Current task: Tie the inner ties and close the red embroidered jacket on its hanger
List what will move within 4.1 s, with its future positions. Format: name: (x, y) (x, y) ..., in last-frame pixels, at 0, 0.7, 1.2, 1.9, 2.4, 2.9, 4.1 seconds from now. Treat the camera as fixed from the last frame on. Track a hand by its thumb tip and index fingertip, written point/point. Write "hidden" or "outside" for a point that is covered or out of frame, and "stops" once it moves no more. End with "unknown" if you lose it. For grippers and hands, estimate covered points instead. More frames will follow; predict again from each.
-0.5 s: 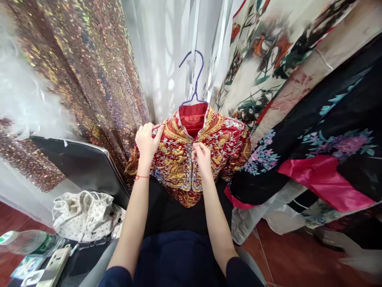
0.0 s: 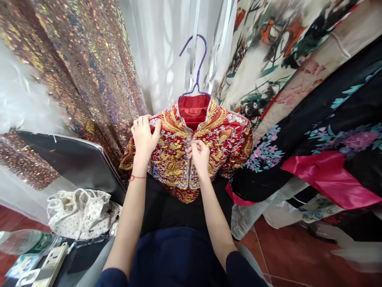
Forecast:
left hand: (159, 122)/(153, 120) (188, 137)/(178, 144) (183, 159)/(182, 167) (176, 170)/(175, 175) (164, 171)/(166, 177) (166, 159)/(170, 159) (150, 105)/(150, 120)
right hand: (190, 143)/(190, 148) (188, 143)/(186, 152) (183, 163)/(182, 170) (178, 182)/(179, 182) (180, 183)/(181, 183) (201, 140)/(201, 141) (232, 114)/(231, 123)

